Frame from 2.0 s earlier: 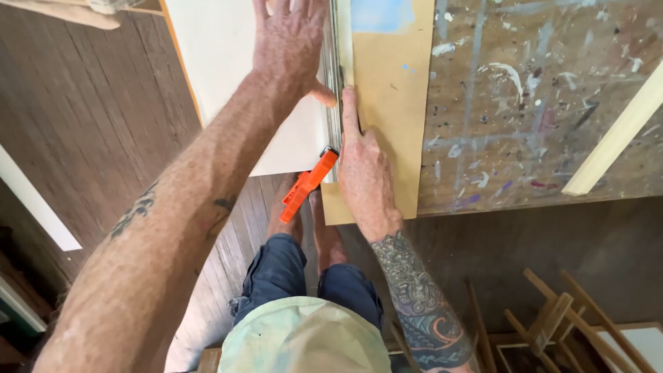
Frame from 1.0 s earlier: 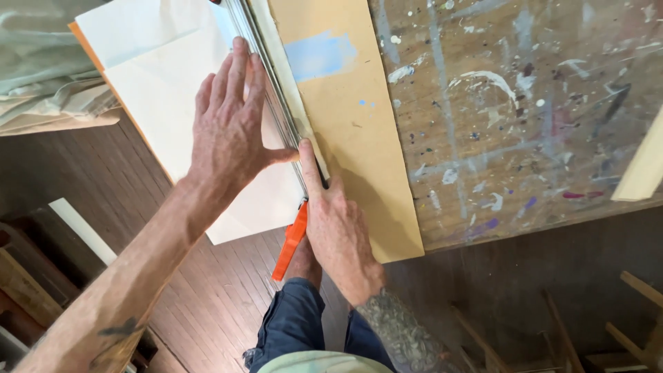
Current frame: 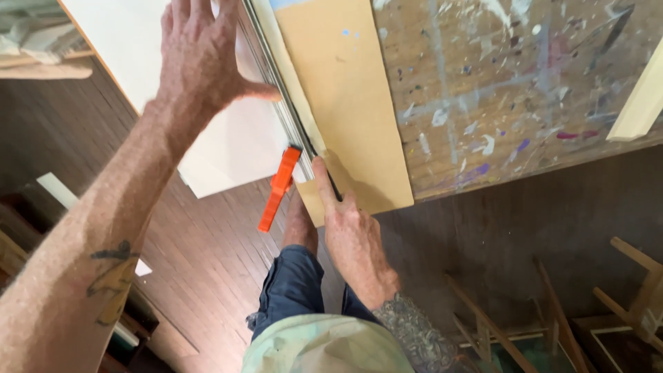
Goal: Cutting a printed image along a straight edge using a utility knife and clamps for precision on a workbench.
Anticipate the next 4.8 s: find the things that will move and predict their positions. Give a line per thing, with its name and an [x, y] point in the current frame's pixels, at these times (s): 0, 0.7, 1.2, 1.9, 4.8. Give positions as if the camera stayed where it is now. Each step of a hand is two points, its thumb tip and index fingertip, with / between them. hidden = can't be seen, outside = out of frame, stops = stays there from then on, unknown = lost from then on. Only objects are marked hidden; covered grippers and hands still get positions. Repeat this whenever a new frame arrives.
yellow and black utility knife: [331, 184] [245, 42] outside outside [315, 213]
right hand: [343, 215]/[316, 165] [256, 82]/outside outside outside [332, 245]/[318, 190]

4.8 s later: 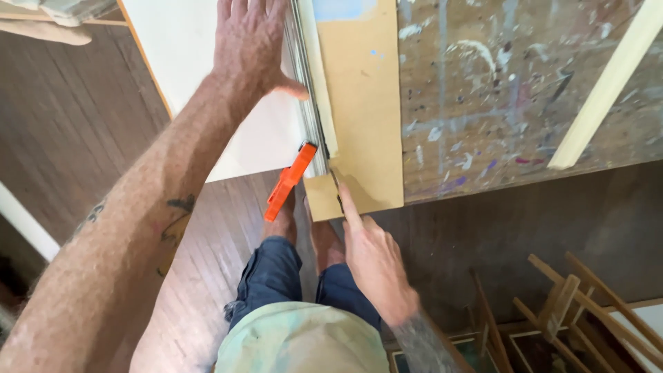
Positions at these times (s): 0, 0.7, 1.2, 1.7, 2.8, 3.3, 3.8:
yellow and black utility knife: [341, 202] outside outside outside [329, 130] [351, 199] [356, 193]
right hand: [354, 231]/[346, 182] outside outside outside [351, 169]/[331, 113] [365, 223]/[343, 167] [359, 216]/[355, 166]

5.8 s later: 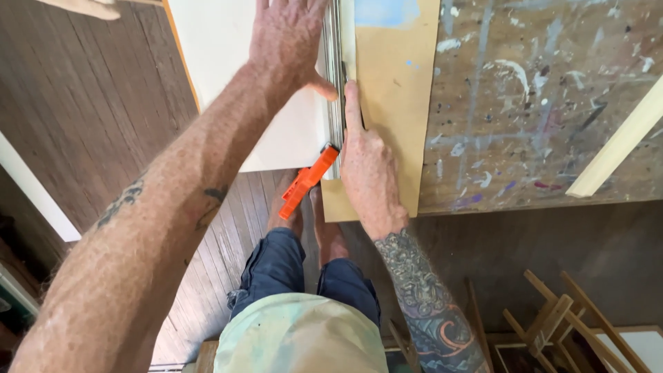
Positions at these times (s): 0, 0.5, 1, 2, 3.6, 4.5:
yellow and black utility knife: [353, 104] [363, 181] [358, 210] outside [360, 213] outside
right hand: [361, 141]/[355, 87] [373, 213]/[358, 163] [366, 242]/[357, 191] outside [367, 238]/[363, 192] outside

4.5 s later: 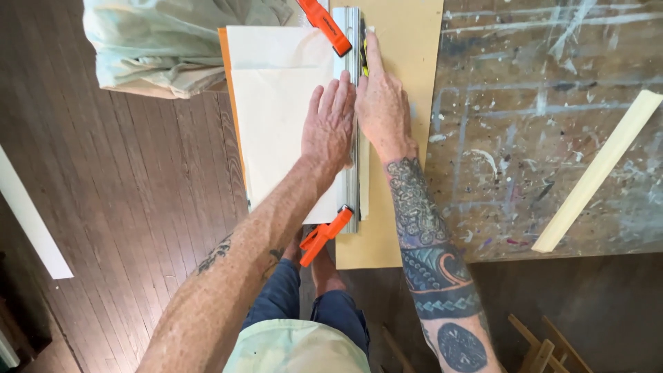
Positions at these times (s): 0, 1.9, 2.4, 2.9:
yellow and black utility knife: [365, 58] [370, 200] [374, 242] [375, 268]
right hand: [365, 77]/[374, 31] [379, 228]/[372, 189] [379, 275]/[371, 234] [376, 288]/[381, 248]

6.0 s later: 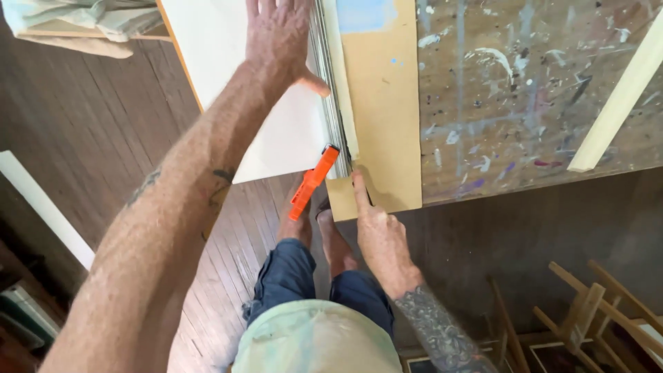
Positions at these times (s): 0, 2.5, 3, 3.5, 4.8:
yellow and black utility knife: [364, 192] [343, 108] [360, 179] [359, 197] outside
right hand: [377, 223]/[357, 173] [359, 142]/[342, 97] [374, 216]/[355, 167] [368, 217]/[355, 177] outside

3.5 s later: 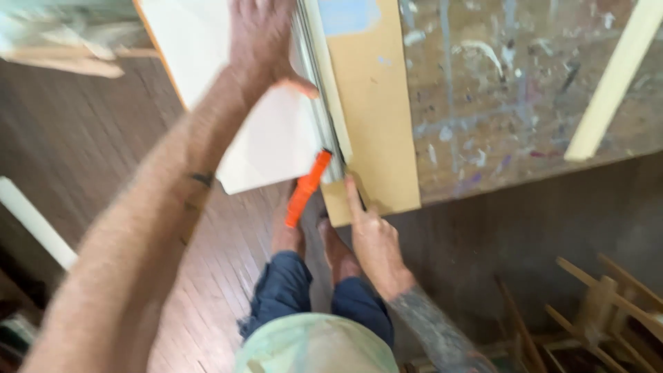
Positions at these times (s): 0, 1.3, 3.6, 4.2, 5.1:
yellow and black utility knife: [358, 197] outside [370, 206] [353, 99] [353, 74]
right hand: [369, 218]/[352, 177] outside [373, 225]/[373, 184] [340, 109]/[355, 92] [335, 82]/[356, 66]

